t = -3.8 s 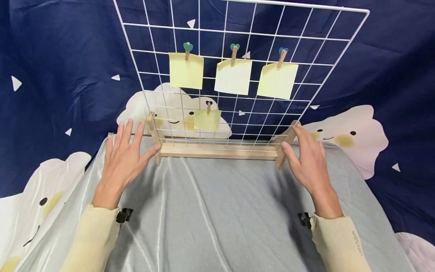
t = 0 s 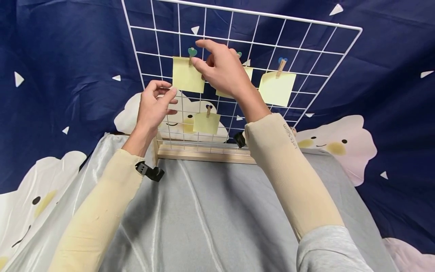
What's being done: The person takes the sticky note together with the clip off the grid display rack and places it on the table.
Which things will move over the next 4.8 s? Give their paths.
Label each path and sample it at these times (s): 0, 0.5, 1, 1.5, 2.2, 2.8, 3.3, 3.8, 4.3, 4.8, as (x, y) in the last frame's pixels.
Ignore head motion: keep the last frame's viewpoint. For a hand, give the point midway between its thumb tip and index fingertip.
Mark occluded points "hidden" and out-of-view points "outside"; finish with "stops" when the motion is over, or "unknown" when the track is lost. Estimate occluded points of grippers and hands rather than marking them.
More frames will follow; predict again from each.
yellow sticky note: (188, 75) (187, 75) (187, 75) (187, 75) (185, 77) (180, 82) (171, 88) (165, 96) (162, 107) (155, 118)
wooden clip with green heart: (192, 55) (191, 54) (191, 59) (191, 59) (191, 55) (201, 62) (214, 74) (227, 86) (242, 106) (257, 120)
left hand: (179, 88) (180, 87) (180, 88) (180, 88) (177, 91) (172, 96) (164, 101) (158, 110) (153, 120) (146, 129)
right hand: (199, 52) (195, 53) (194, 50) (195, 49) (196, 44) (207, 52) (219, 65) (232, 79) (248, 99) (263, 114)

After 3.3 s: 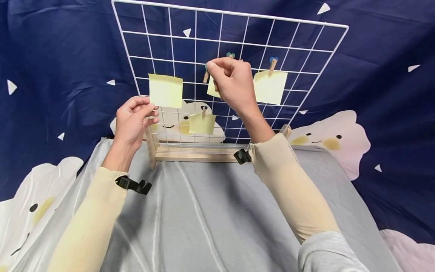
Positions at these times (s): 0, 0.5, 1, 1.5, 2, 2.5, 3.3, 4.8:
yellow sticky note: (166, 91) (160, 98) (158, 110) (151, 121) (143, 129) (137, 135) (132, 147) (134, 164)
wooden clip with green heart: (207, 76) (220, 86) (236, 105) (252, 119) (265, 131) (272, 140) (278, 157) (279, 175)
left hand: (159, 103) (153, 112) (149, 122) (143, 132) (135, 140) (131, 147) (126, 159) (127, 174)
right hand: (212, 67) (225, 80) (241, 99) (256, 112) (270, 124) (278, 134) (284, 152) (284, 170)

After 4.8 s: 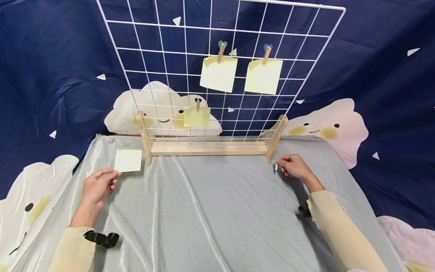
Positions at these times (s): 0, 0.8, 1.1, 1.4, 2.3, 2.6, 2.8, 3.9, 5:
yellow sticky note: (128, 160) (128, 164) (131, 166) (132, 168) (134, 172) (138, 167) stops
left hand: (123, 170) (126, 173) (126, 174) (126, 176) (126, 175) (127, 173) (129, 170) (175, 127) (198, 105)
right hand: (282, 161) (281, 164) (280, 165) (280, 165) (285, 157) (284, 150) (283, 143) (260, 112) (252, 82)

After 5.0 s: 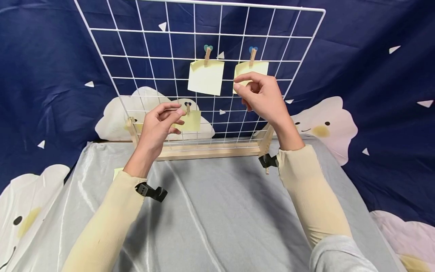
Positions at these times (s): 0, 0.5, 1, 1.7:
left hand: (187, 109) (193, 101) (197, 97) (197, 93)
right hand: (239, 84) (235, 72) (228, 64) (216, 55)

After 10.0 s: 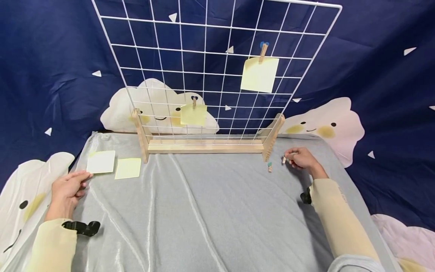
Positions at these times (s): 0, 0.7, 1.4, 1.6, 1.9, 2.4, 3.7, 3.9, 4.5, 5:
left hand: (97, 172) (96, 176) (95, 179) (95, 179) (94, 177) (105, 162) (211, 122) (218, 118) (233, 105) (244, 95)
right hand: (290, 154) (289, 157) (289, 156) (290, 154) (296, 146) (301, 124) (285, 73) (284, 70) (278, 57) (275, 48)

